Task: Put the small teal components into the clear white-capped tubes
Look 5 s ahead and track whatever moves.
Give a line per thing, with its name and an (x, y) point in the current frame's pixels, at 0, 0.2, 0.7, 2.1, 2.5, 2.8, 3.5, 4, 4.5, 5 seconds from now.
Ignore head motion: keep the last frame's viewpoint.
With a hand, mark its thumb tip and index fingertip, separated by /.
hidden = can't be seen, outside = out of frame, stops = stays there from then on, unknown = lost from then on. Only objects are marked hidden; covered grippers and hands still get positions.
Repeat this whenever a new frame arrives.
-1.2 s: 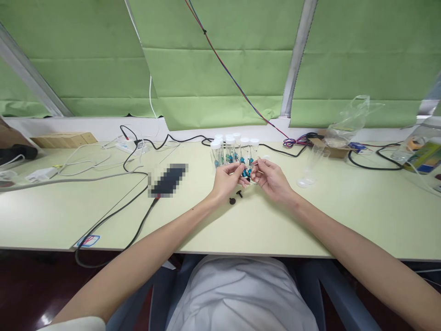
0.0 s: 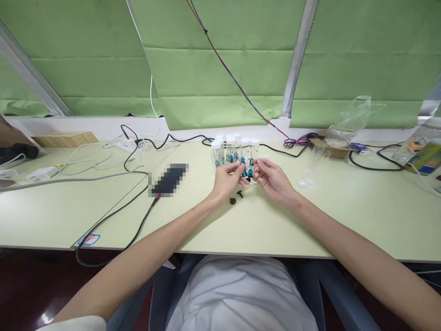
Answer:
left hand: (250, 164)/(247, 172) (249, 164)/(247, 170) (248, 165)/(247, 171) (247, 167)/(248, 172) (247, 168)/(249, 173) (249, 167)/(249, 173) (249, 163)/(247, 171) (237, 165)/(239, 173) (236, 176)/(238, 180) (235, 181)/(237, 185)
right hand: (255, 159)/(255, 162) (254, 160)/(255, 161) (256, 161)/(254, 165) (254, 160)/(258, 170) (254, 160)/(258, 170) (254, 160)/(257, 169) (253, 162)/(257, 169) (252, 163)/(256, 171) stops

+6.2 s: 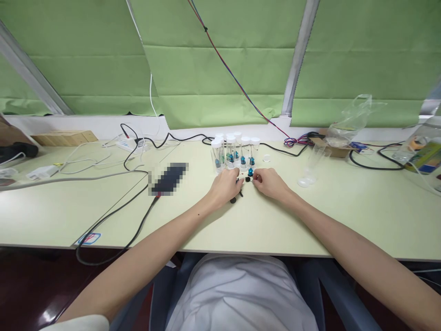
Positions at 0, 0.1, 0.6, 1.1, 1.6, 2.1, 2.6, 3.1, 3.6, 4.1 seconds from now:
black thumb screw: (240, 193) (240, 193) (240, 193) (242, 188) (243, 187) (248, 176) hidden hidden hidden hidden
left hand: (242, 178)/(239, 179) (242, 177)/(239, 178) (241, 169)/(242, 167) (242, 170)/(243, 168) (243, 170)/(244, 169) (245, 178)/(247, 181) (248, 180)/(249, 184) stops
right hand: (256, 181)/(254, 183) (255, 180)/(253, 182) (240, 189)/(242, 187) (243, 192)/(242, 185) (247, 190)/(249, 190) (250, 177)/(252, 177) (252, 175)/(253, 174) (250, 174)/(247, 177) stops

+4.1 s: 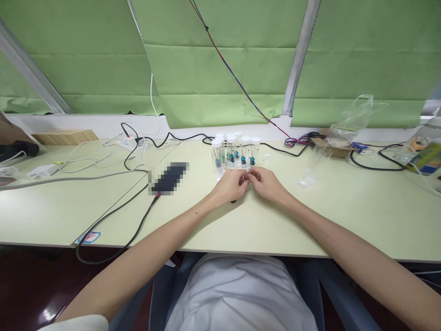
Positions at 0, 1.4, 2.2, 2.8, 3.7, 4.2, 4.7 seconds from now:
small teal component with metal shaft: hidden hidden hidden (238, 183) (239, 167) (246, 168) (246, 167)
left hand: (247, 181)/(249, 186) (246, 181)/(247, 187) (243, 174)/(246, 177) (242, 185)/(241, 183) (242, 169)/(245, 170) (250, 166)/(245, 164) (249, 163)/(244, 162)
right hand: (251, 175)/(246, 180) (250, 175)/(249, 181) (251, 167)/(252, 175) (251, 167)/(254, 169) (253, 162)/(256, 164) (251, 162)/(256, 167) (250, 165)/(254, 167)

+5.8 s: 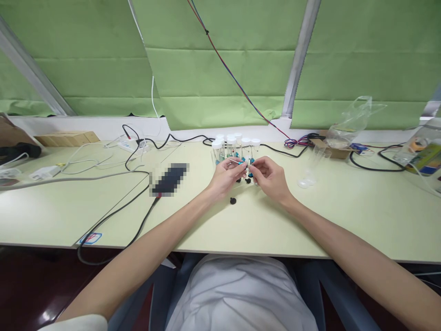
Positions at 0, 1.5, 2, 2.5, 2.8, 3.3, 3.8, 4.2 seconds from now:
left hand: (251, 164)/(242, 163) (258, 171)/(254, 170) (259, 172)/(255, 171) (256, 168)/(252, 168) stops
right hand: (249, 167)/(254, 169) (253, 160)/(255, 176) (253, 159)/(255, 178) (251, 162)/(251, 172) (251, 163)/(251, 171) (252, 162)/(252, 174) (252, 160)/(251, 176) (252, 162)/(250, 172)

